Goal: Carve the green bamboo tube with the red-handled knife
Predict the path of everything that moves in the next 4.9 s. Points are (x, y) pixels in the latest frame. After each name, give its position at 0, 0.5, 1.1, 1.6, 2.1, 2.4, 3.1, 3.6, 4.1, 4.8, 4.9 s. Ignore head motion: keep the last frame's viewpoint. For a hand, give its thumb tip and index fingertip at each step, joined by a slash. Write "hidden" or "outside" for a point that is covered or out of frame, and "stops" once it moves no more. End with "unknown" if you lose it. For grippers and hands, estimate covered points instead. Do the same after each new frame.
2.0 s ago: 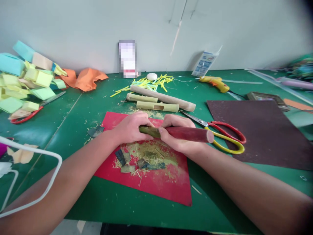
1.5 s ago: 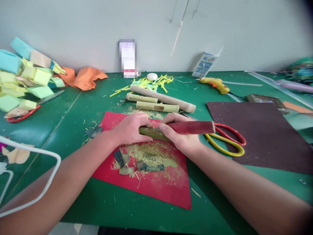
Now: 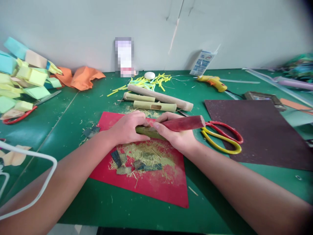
red-handled carving knife: (179, 124) (177, 126) (189, 126) (178, 125) (175, 125) (173, 126) (174, 126) (174, 126) (173, 126) (185, 129) (186, 129)
right hand: (153, 124)/(156, 127) (152, 125)/(158, 130) (161, 123)/(169, 130) (152, 124)/(156, 127) (149, 128)/(151, 126) (148, 130)/(150, 126) (149, 128)/(150, 127) (149, 128)/(151, 126) (148, 128)/(151, 128) (158, 124)/(168, 132) (156, 123)/(164, 131)

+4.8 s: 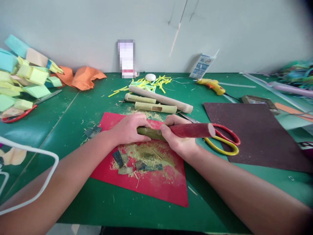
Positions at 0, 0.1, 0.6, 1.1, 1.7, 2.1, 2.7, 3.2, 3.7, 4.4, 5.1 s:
red-handled carving knife: (187, 131) (188, 131) (174, 128) (182, 132) (177, 128) (175, 127) (175, 131) (188, 131) (175, 127) (180, 132) (176, 130)
right hand: (160, 126)/(169, 133) (159, 125)/(166, 132) (150, 129)/(151, 127) (156, 128)/(163, 135) (152, 127)/(154, 126) (149, 128)/(151, 126) (150, 129)/(152, 131) (159, 127)/(165, 133) (150, 128)/(152, 127) (154, 128)/(159, 134) (151, 130)/(153, 129)

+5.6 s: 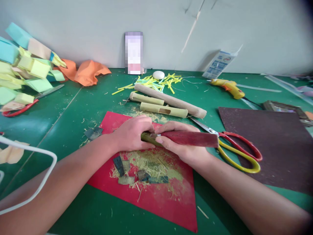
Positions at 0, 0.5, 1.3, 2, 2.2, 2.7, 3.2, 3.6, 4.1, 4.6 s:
red-handled carving knife: (186, 138) (184, 137) (192, 144) (185, 142) (185, 143) (198, 147) (187, 140) (185, 141) (193, 145) (193, 141)
right hand: (155, 137)/(157, 134) (154, 138)/(156, 134) (161, 138)/(163, 140) (155, 140)/(157, 137) (156, 140)/(157, 138) (164, 138)/(170, 145) (157, 138)/(159, 135) (156, 139)/(158, 135) (162, 137)/(167, 142) (161, 136)/(164, 138)

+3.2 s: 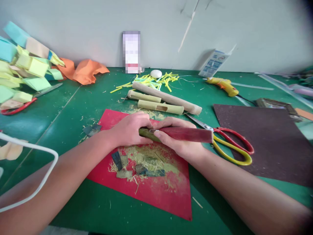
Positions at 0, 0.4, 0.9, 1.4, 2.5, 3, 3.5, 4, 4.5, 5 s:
red-handled carving knife: (182, 134) (180, 134) (187, 138) (188, 134) (182, 136) (194, 138) (183, 135) (184, 137) (188, 137) (182, 135)
right hand: (154, 132)/(156, 130) (153, 134)/(155, 130) (159, 131)/(163, 137) (158, 130)/(161, 132) (153, 134)/(155, 133) (163, 131)/(169, 138) (155, 133)/(157, 132) (156, 133)/(158, 136) (159, 132)/(162, 135) (154, 134)/(156, 132)

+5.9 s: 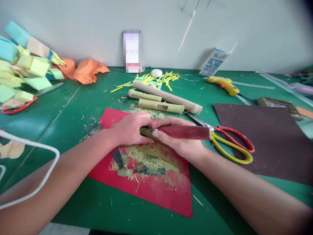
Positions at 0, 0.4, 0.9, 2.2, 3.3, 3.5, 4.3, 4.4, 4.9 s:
red-handled carving knife: (180, 132) (185, 136) (193, 135) (185, 134) (205, 130) (206, 128) (200, 131) (199, 131) (190, 132)
green bamboo tube: (150, 134) (151, 134) (153, 134) (151, 133) (156, 131) (156, 132) (155, 133) stops
left hand: (154, 139)/(148, 132) (153, 139)/(152, 132) (154, 140)/(152, 132) (153, 139)/(151, 131) (153, 136)/(158, 125) (154, 137)/(159, 125) (154, 138)/(155, 128) stops
right hand: (152, 132)/(155, 128) (157, 131)/(161, 136) (160, 129)/(163, 130) (157, 129)/(161, 132) (172, 120)/(176, 129) (174, 117)/(174, 124) (168, 125)/(173, 133) (167, 124)/(172, 132) (161, 128)/(164, 130)

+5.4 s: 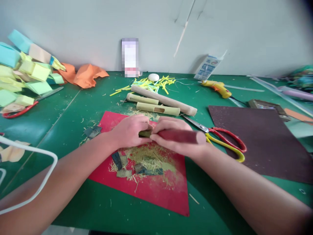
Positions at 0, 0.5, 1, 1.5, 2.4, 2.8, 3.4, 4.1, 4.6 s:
red-handled carving knife: (180, 136) (176, 160) (163, 170) (177, 157) (182, 139) (172, 136) (150, 171) (147, 174) (145, 173)
green bamboo tube: (147, 134) (152, 134) (153, 134) (151, 133) (150, 134) (147, 134) (154, 136) stops
right hand: (152, 136)/(154, 138) (155, 161)/(153, 144) (149, 174)/(153, 169) (156, 152)/(155, 155) (159, 139)/(160, 147) (154, 136)/(156, 143) (140, 166)/(148, 170) (132, 195)/(143, 169) (136, 197)/(142, 168)

